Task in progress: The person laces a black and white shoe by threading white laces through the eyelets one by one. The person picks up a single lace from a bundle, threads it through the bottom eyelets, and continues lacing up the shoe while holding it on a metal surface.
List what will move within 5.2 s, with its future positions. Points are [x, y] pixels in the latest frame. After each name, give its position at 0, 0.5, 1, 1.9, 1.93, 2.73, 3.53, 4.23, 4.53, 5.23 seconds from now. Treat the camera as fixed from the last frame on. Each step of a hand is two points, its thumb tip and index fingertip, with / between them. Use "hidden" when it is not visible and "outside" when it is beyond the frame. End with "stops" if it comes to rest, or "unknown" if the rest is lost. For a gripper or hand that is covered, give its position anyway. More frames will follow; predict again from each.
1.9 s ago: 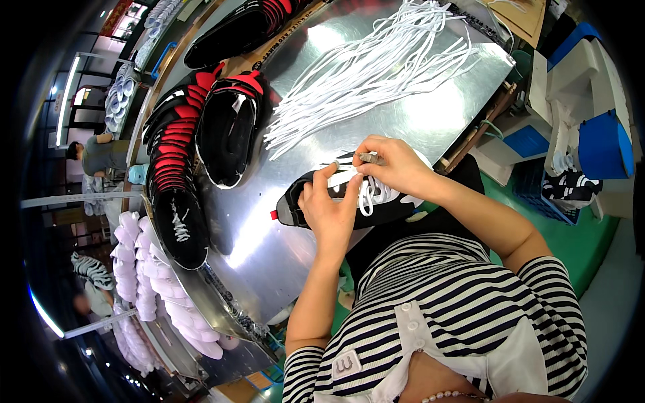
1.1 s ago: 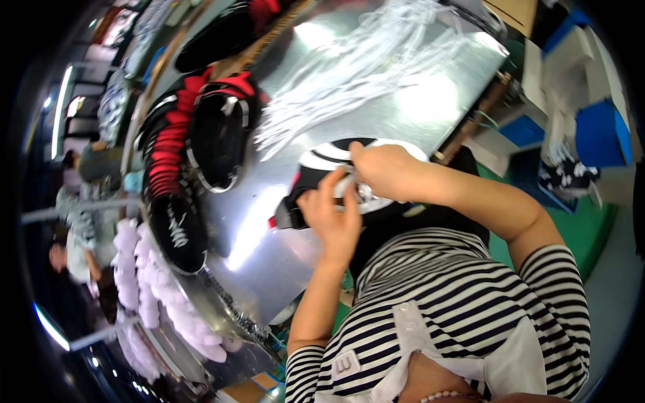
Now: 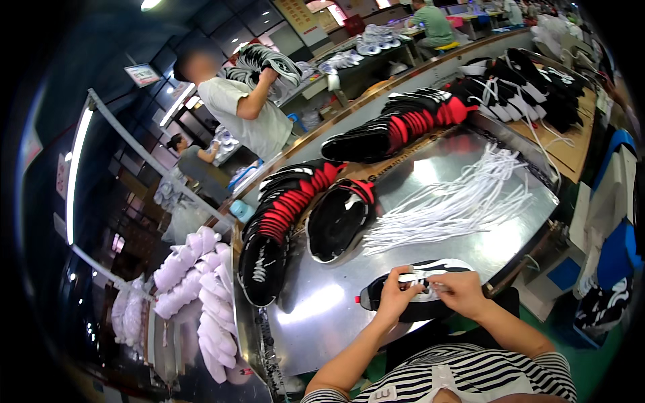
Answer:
black and white shoe upper: [418, 291] [423, 295] [424, 281] [427, 285] [426, 285] [428, 282] [429, 282] [430, 285] [434, 287] [429, 292]
white shoelace: [427, 288] [426, 290] [434, 280] [436, 281] [435, 281] [438, 281] [436, 280] [436, 285] [442, 287] [438, 292]
small metal lacing awl: [439, 287] [435, 292] [449, 309] [447, 295] [447, 296] [446, 299] [439, 304] [432, 305] [443, 307] [454, 279]
left hand: [422, 289]/[412, 272] [416, 285]/[411, 274] [413, 285]/[406, 271] [417, 301]/[414, 296] [417, 301]/[414, 296] [425, 299]/[418, 292] [423, 300]/[418, 294] [426, 310]/[427, 300] [424, 304]/[424, 292] [430, 307]/[419, 291]
right hand: [439, 288]/[434, 278] [430, 296]/[428, 289] [437, 309]/[435, 302] [433, 297]/[436, 294] [434, 297]/[437, 293] [438, 299]/[444, 292] [440, 305]/[446, 304] [432, 307]/[439, 303] [446, 310]/[450, 306] [449, 282]/[452, 276]

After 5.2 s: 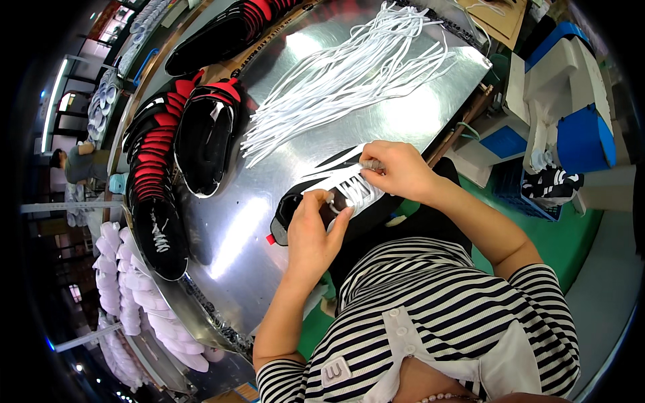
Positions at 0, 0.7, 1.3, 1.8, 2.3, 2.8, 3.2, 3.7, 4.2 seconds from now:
black and white shoe upper: [341, 196] [341, 191] [320, 211] [310, 231] [253, 274] [168, 247] [166, 238] stops
black and white shoe upper: [207, 139] [207, 139] [207, 139] [207, 139] [207, 139] [207, 139] [209, 134] [216, 207] [262, 211]
white shoelace: [355, 191] [357, 185] [338, 197] [321, 200] [282, 283] [166, 246] [167, 239] stops
white shoelace: hidden hidden hidden hidden hidden hidden hidden [252, 46] [298, 101]
small metal lacing awl: [372, 165] [393, 158] [384, 186] [354, 211] [317, 243] [311, 147] [296, 104] [263, 6] [327, 70]
left hand: [350, 211]/[329, 194] [342, 212]/[322, 185] [311, 241]/[307, 225] [319, 234]/[311, 219] [263, 269]/[257, 250] [178, 215]/[164, 209] [237, 165]/[222, 153] [211, 228]/[202, 219] [322, 182]/[285, 142]
right hand: [366, 171]/[367, 162] [381, 163]/[380, 157] [368, 193]/[366, 188] [347, 223]/[351, 211] [313, 263]/[310, 253] [299, 156]/[297, 149] [293, 81]/[289, 78] [252, 29]/[244, 28] [307, 91]/[308, 82]

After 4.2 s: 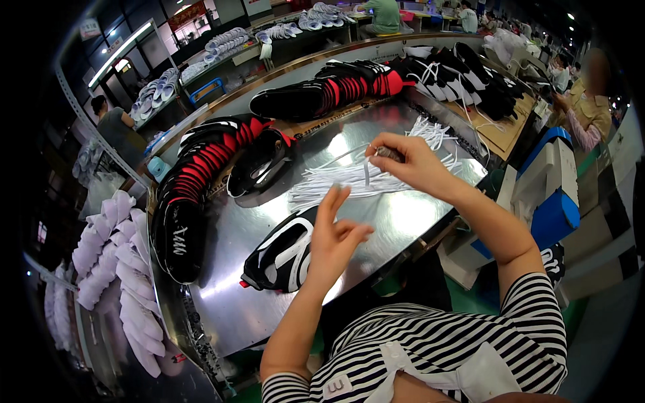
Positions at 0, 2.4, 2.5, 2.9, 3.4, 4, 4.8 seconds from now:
black and white shoe upper: [285, 252] [285, 252] [285, 252] [292, 250] [319, 254] [317, 244] [318, 256]
white shoelace: [366, 166] hidden hidden [422, 287] [389, 261] [352, 238] [357, 252]
small metal lacing awl: [388, 153] hidden hidden hidden hidden [364, 230] hidden
left hand: [363, 223]/[343, 192] [404, 176]/[406, 172] [413, 182]/[406, 168] [299, 266]/[281, 247] [324, 271]/[320, 264] [328, 225]/[341, 229] [342, 243]/[340, 235]

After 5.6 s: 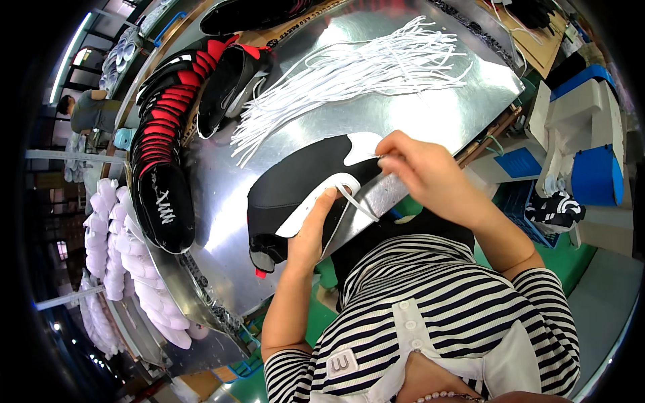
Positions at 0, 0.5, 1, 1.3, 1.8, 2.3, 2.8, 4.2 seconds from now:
black and white shoe upper: [312, 196] [317, 200] [322, 211] [324, 201] [315, 175] [320, 155] [333, 174] [333, 178]
white shoelace: [356, 203] [361, 202] [370, 207] [367, 209] [351, 195] [354, 172] [404, 189] [361, 158]
left hand: [329, 192]/[337, 185] [338, 198]/[338, 187] [353, 201]/[351, 188] [346, 204]/[346, 193] [322, 194]/[320, 183] [329, 188]/[323, 175] [338, 196]/[332, 185] [362, 185]/[362, 175]
right hand: [381, 169]/[384, 161] [365, 190]/[369, 183] [369, 197]/[372, 187] [374, 176]/[371, 144] [360, 146]/[366, 126] [365, 214]/[371, 210] [431, 233]/[426, 233] [379, 188]/[382, 178]

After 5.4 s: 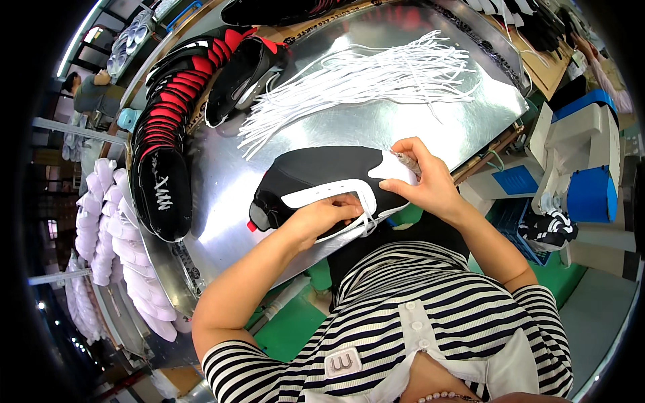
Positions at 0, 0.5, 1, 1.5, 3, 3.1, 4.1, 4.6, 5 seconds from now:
black and white shoe upper: [331, 188] [335, 186] [358, 168] [346, 171] [343, 165] [345, 165] [344, 181] [348, 183] [348, 185]
white shoelace: [365, 217] [365, 209] [275, 182] [313, 177] [327, 161] [350, 187] [373, 201] [383, 200] [383, 199]
small metal lacing awl: [407, 161] hidden hidden hidden hidden hidden [376, 170] [388, 171] [389, 171]
left hand: [362, 210]/[363, 211] [350, 192]/[350, 184] [169, 197]/[169, 197] [269, 178]/[267, 175] [246, 205]/[243, 201] [290, 197]/[291, 197] [354, 171]/[356, 181] [360, 174]/[355, 168] [360, 176]/[356, 168]
right hand: [384, 186]/[395, 152] [393, 187]/[392, 150] [418, 170]/[418, 144] [402, 173]/[410, 151] [396, 141]/[393, 138] [406, 136]/[399, 134] [366, 176]/[371, 149] [386, 177]/[388, 173] [385, 177]/[389, 172]

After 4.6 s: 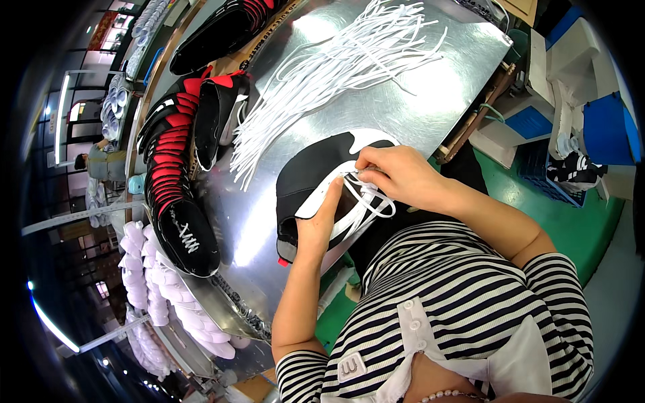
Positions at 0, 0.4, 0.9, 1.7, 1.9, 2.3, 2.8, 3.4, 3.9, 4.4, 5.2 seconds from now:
black and white shoe upper: [331, 191] [332, 192] [338, 194] [340, 191] [336, 190] [345, 182] [348, 181] [339, 196] [346, 198] [345, 195] [348, 201]
white shoelace: [367, 199] [368, 199] [369, 219] [270, 215] [346, 202] [360, 179] [363, 180] [349, 209] [363, 221] [370, 219] [378, 208]
small metal lacing awl: [365, 169] [366, 167] hidden hidden hidden [385, 200] [374, 199] [357, 203] [344, 206] [364, 207] [364, 167]
left hand: [339, 180]/[335, 173] [340, 181]/[336, 173] [351, 193]/[347, 182] [151, 306]/[144, 299] [322, 232]/[316, 231] [357, 205]/[328, 197] [362, 205]/[345, 207] [361, 223]/[349, 225] [370, 230]/[360, 229] [366, 225]/[357, 225] [355, 199]/[325, 176]
right hand: [363, 177]/[366, 171] [363, 177]/[367, 169] [357, 186]/[359, 178] [346, 143]/[349, 128] [342, 134]/[341, 122] [379, 206]/[376, 188] [374, 202]/[376, 188] [358, 205]/[353, 199] [351, 213]/[345, 205] [367, 216]/[360, 207] [357, 184]/[348, 176]

